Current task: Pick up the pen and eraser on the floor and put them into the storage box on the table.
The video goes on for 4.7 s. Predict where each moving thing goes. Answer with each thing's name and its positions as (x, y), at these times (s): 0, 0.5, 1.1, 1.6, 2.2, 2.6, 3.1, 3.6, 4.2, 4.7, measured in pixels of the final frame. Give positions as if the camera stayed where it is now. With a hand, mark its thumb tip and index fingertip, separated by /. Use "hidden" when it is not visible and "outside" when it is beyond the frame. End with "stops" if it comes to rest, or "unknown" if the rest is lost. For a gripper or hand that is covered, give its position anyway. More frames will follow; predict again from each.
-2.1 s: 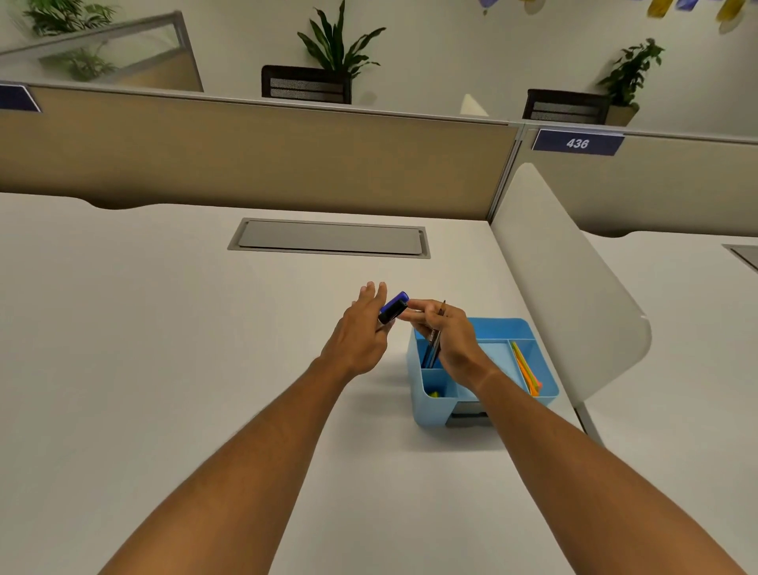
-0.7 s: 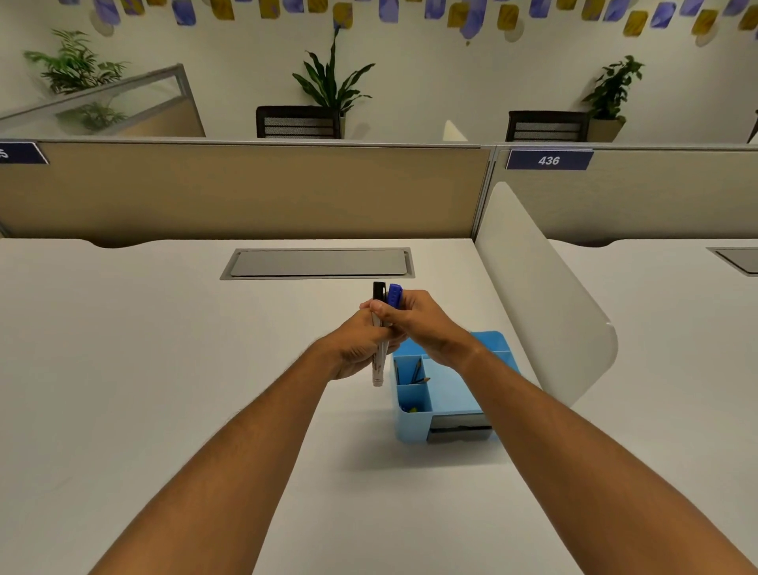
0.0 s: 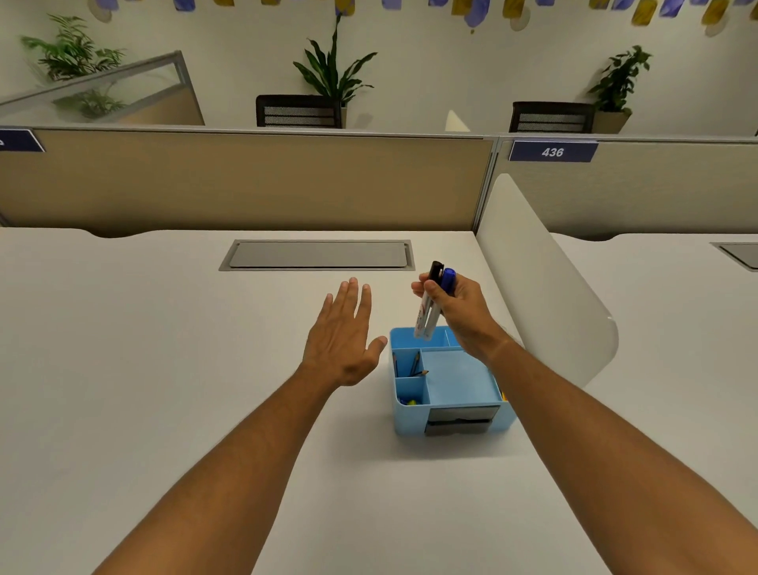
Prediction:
black and blue capped markers: (434, 299) (434, 322) (434, 324) (400, 330) stops
left hand: (385, 331)/(366, 282) (382, 335)/(362, 287) (386, 333)/(367, 286) (397, 319)/(374, 266) (371, 357)/(334, 291) (298, 459)/(250, 374) outside outside unknown
right hand: (427, 284)/(422, 278) (420, 322)/(417, 311) (424, 325)/(421, 311) (420, 311)/(437, 263) (394, 349)/(419, 279) (329, 465)/(372, 366) outside unknown

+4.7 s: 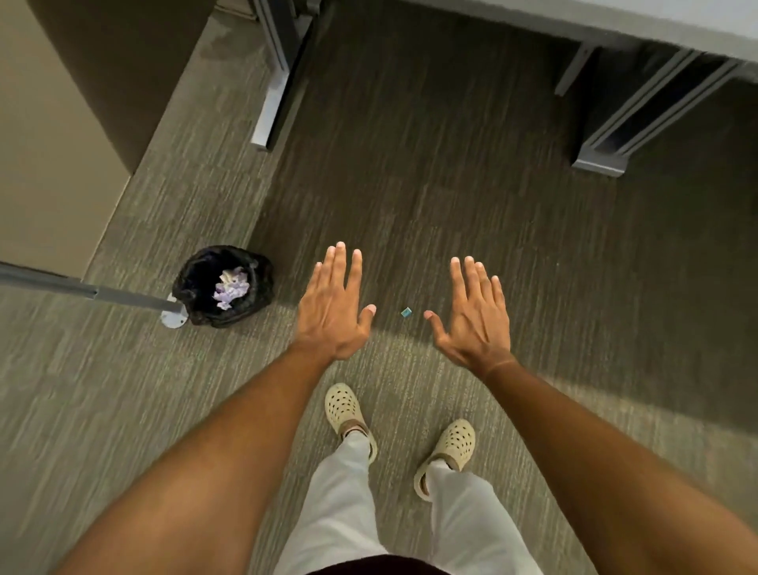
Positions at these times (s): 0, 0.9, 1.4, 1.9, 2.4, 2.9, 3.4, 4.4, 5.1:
left hand: (372, 302)/(353, 247) (363, 335)/(351, 313) (358, 337)/(349, 316) (348, 343)/(335, 323) (356, 332)/(343, 308) (406, 285)/(395, 244) (563, 183)/(574, 79) outside outside
right hand: (428, 308)/(459, 259) (399, 330)/(396, 304) (394, 322)/(384, 316) (361, 336)/(354, 329) (381, 326)/(368, 307) (437, 279)/(428, 254) (592, 211)/(603, 160) outside outside

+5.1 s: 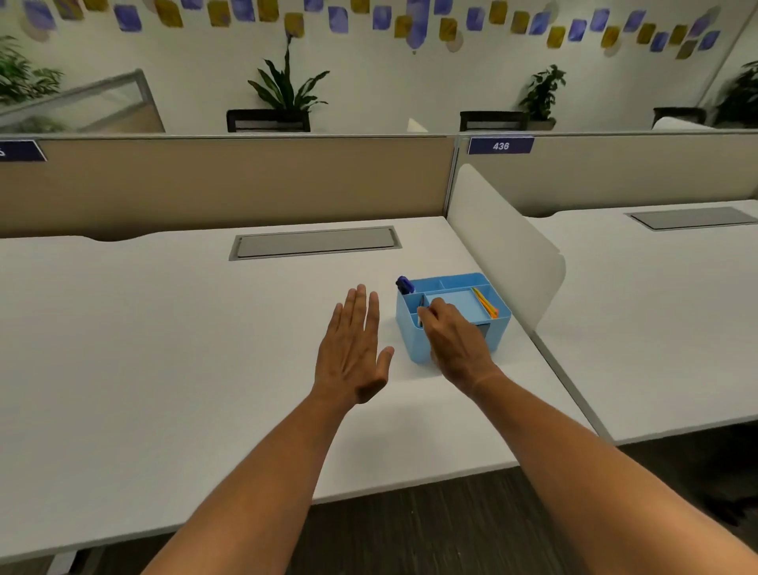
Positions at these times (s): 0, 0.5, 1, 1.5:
left hand: (394, 342)/(374, 291) (395, 319)/(375, 277) (390, 313)/(374, 270) (386, 304)/(368, 259)
right hand: (429, 346)/(425, 316) (426, 326)/(411, 304) (421, 324)/(404, 297) (404, 313)/(405, 282)

